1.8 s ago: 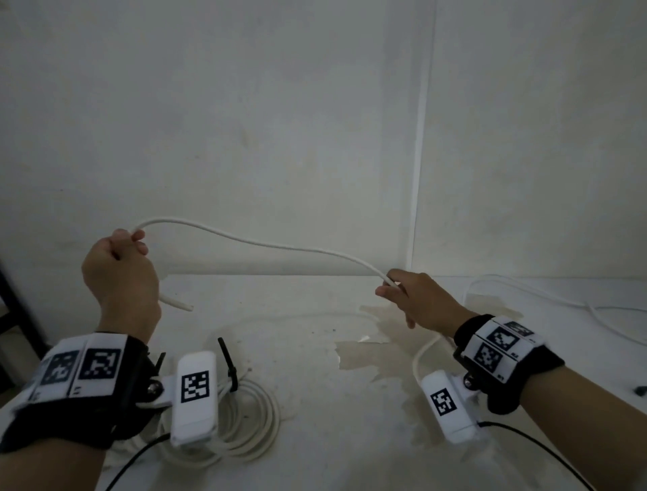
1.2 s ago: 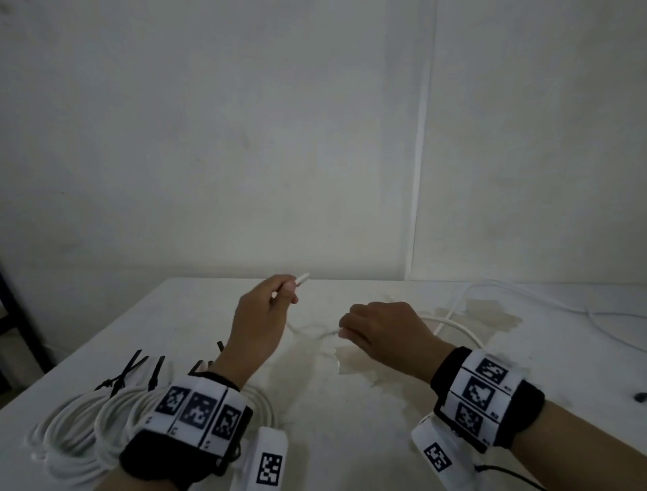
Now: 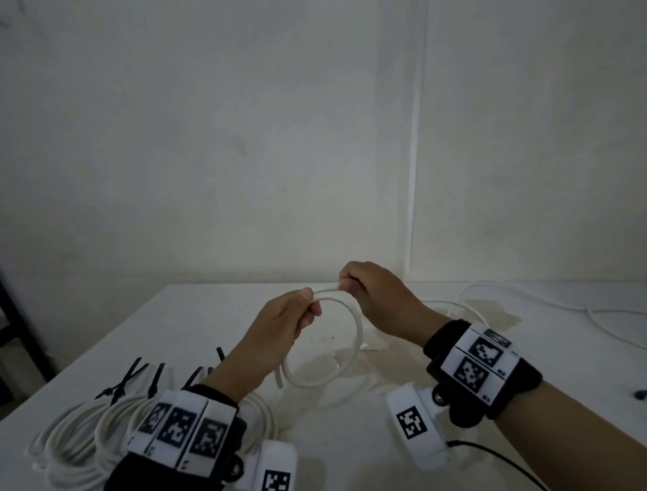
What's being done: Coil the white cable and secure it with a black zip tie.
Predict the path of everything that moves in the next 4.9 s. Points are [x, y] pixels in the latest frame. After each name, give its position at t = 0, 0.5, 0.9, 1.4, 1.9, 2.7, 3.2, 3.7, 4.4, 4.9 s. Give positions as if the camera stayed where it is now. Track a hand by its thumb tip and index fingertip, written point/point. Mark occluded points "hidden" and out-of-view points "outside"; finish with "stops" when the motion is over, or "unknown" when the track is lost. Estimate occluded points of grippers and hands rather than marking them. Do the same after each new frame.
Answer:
white cable: [329, 329] [325, 329] [336, 342] [327, 335] [328, 338] [345, 335] [333, 333] [341, 335] [350, 318] [297, 288]
left hand: [307, 284]/[319, 315] [307, 299]/[312, 325] [328, 303]/[332, 333] [317, 305]/[320, 324] [314, 299]/[325, 318] [312, 333]/[310, 334] [319, 324]/[311, 326] [319, 319]/[320, 329] [312, 296]/[333, 322] [239, 275]/[252, 294]
right hand: [340, 278]/[342, 290] [362, 266]/[366, 291] [359, 266]/[362, 288] [337, 294]/[335, 300] [340, 296]/[336, 321] [356, 294]/[358, 314] [349, 301]/[354, 317] [363, 303]/[364, 321] [370, 287]/[371, 303] [402, 304]/[405, 317]

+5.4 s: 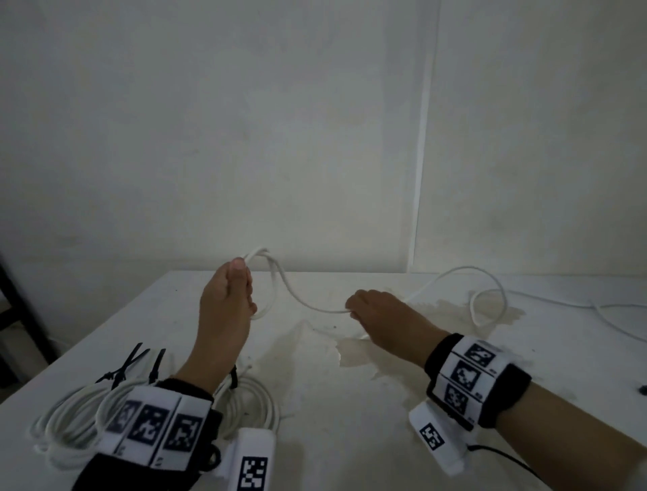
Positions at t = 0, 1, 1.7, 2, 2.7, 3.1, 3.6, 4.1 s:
white cable: [288, 289] [331, 336] [275, 271] [239, 256] [259, 266] [236, 263] [251, 263] [270, 266]
left hand: [238, 257]/[252, 285] [321, 299]/[323, 332] [225, 243]/[231, 264] [185, 233]/[193, 250] [214, 237]/[228, 264] [188, 241]/[207, 264] [220, 240]/[240, 260] [237, 250]/[256, 272]
right hand: [357, 314]/[357, 325] [340, 284]/[336, 293] [359, 291]/[340, 286] [361, 329]/[339, 316] [337, 329]/[340, 321] [376, 281]/[371, 290] [314, 367]/[317, 370] [292, 334]/[302, 291]

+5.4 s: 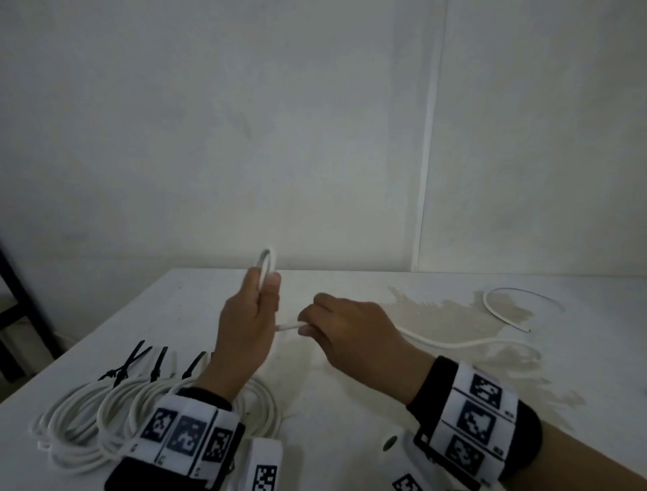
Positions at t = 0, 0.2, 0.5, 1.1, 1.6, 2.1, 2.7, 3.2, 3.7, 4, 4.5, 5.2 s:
white cable: [266, 278] [301, 306] [322, 328] [336, 334] [326, 317] [249, 286] [254, 284] [316, 324] [327, 363] [331, 351] [292, 299] [261, 278]
left hand: [272, 271]/[278, 295] [291, 280]/[298, 319] [293, 266]/[301, 310] [315, 281]/[319, 311] [295, 272]/[297, 303] [202, 254]/[208, 284] [226, 259]/[243, 289] [307, 289]/[318, 315] [331, 303]/[328, 343] [326, 307]/[304, 327] [263, 263]/[255, 292] [238, 248]/[247, 272]
right hand: [302, 327]/[310, 336] [295, 297]/[303, 297] [324, 276]/[320, 296] [331, 271]/[329, 300] [346, 275]/[333, 294] [367, 289]/[359, 291] [299, 351]/[303, 354] [294, 332]/[316, 325] [334, 293]/[348, 303] [357, 274]/[351, 278] [368, 285]/[350, 270] [327, 363]/[327, 362]

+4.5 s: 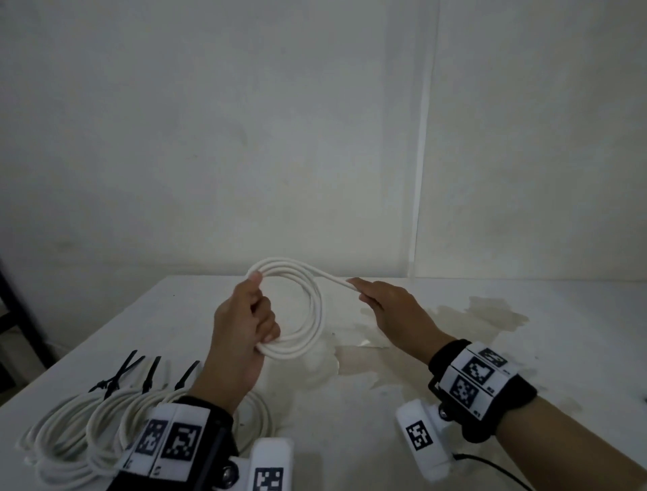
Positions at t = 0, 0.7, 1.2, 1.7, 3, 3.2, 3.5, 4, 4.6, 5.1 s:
white cable: [286, 308] [254, 287] [348, 357] [359, 360] [349, 332] [350, 326] [362, 356] [352, 337] [364, 342] [360, 335]
left hand: [256, 272]/[248, 301] [231, 256]/[240, 281] [311, 288]/[343, 344] [340, 293]/[348, 344] [302, 278]/[312, 315] [306, 282]/[320, 318] [340, 286]/[354, 340] [315, 283]/[304, 327] [330, 291]/[319, 335] [328, 283]/[319, 326]
right hand: [362, 292]/[345, 277] [321, 373]/[321, 372] [328, 317]/[341, 316] [343, 317]/[353, 307] [374, 288]/[354, 305] [363, 288]/[359, 302] [356, 311]/[372, 326] [393, 297]/[378, 312] [378, 292]/[374, 312] [352, 334]/[345, 317]

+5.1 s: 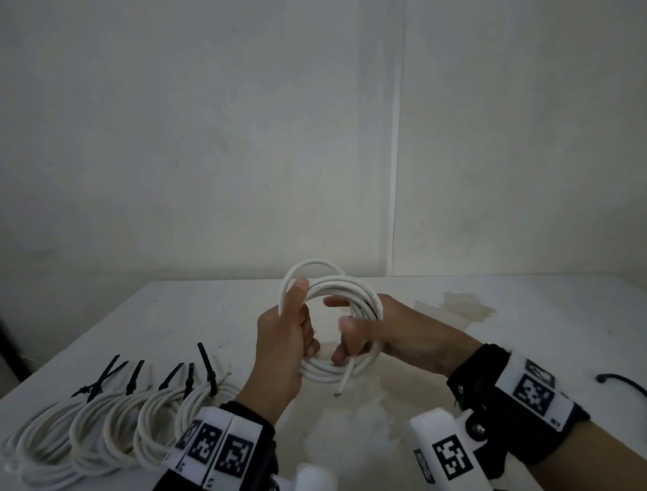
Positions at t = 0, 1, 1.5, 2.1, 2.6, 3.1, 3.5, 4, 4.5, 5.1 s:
white cable: [333, 326] [331, 329] [336, 323] [340, 323] [335, 322] [339, 317] [333, 320] [352, 336] [358, 336] [401, 370]
left hand: [303, 279]/[295, 319] [301, 283]/[293, 322] [295, 279]/[298, 315] [294, 284]/[302, 320] [287, 279]/[305, 315] [283, 283]/[329, 305] [274, 282]/[308, 321] [300, 284]/[351, 316] [321, 285]/[337, 330] [395, 302]/[395, 348]
right hand: [323, 323]/[320, 310] [337, 291]/[336, 311] [343, 288]/[332, 294] [361, 275]/[336, 297] [368, 265]/[351, 296] [388, 269]/[373, 297] [371, 277]/[344, 309] [367, 270]/[374, 308] [381, 287]/[362, 312] [395, 326]/[392, 320]

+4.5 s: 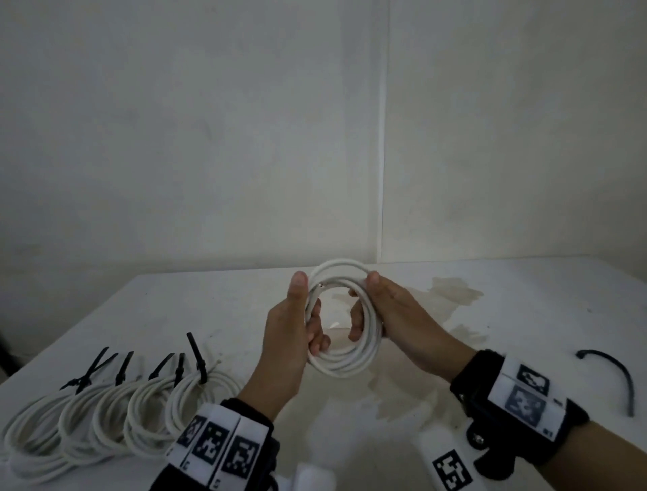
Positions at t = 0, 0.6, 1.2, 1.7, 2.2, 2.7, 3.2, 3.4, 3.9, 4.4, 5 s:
white cable: [343, 319] [386, 351] [443, 352] [474, 354] [478, 348] [416, 334] [361, 336] [356, 341] [362, 335] [365, 340] [358, 354]
black zip tie: [618, 364] [618, 364] [618, 364] [618, 364] [623, 365] [465, 302] [368, 312] [357, 311] [346, 309] [354, 304] [353, 315]
left hand: [305, 270]/[323, 314] [379, 285]/[379, 330] [421, 284]/[444, 327] [458, 292]/[464, 331] [458, 288]/[465, 324] [391, 278]/[401, 311] [341, 285]/[340, 282] [337, 288]/[338, 280] [325, 278]/[344, 292] [334, 280]/[351, 306] [340, 291]/[354, 309]
right hand: [366, 271]/[348, 296] [380, 309]/[377, 303] [445, 308]/[434, 308] [501, 310]/[480, 309] [618, 377]/[639, 379] [463, 306]/[460, 305] [371, 319]/[386, 307] [358, 313]/[378, 307] [354, 328]/[343, 322] [355, 300]/[360, 328] [348, 297]/[353, 326]

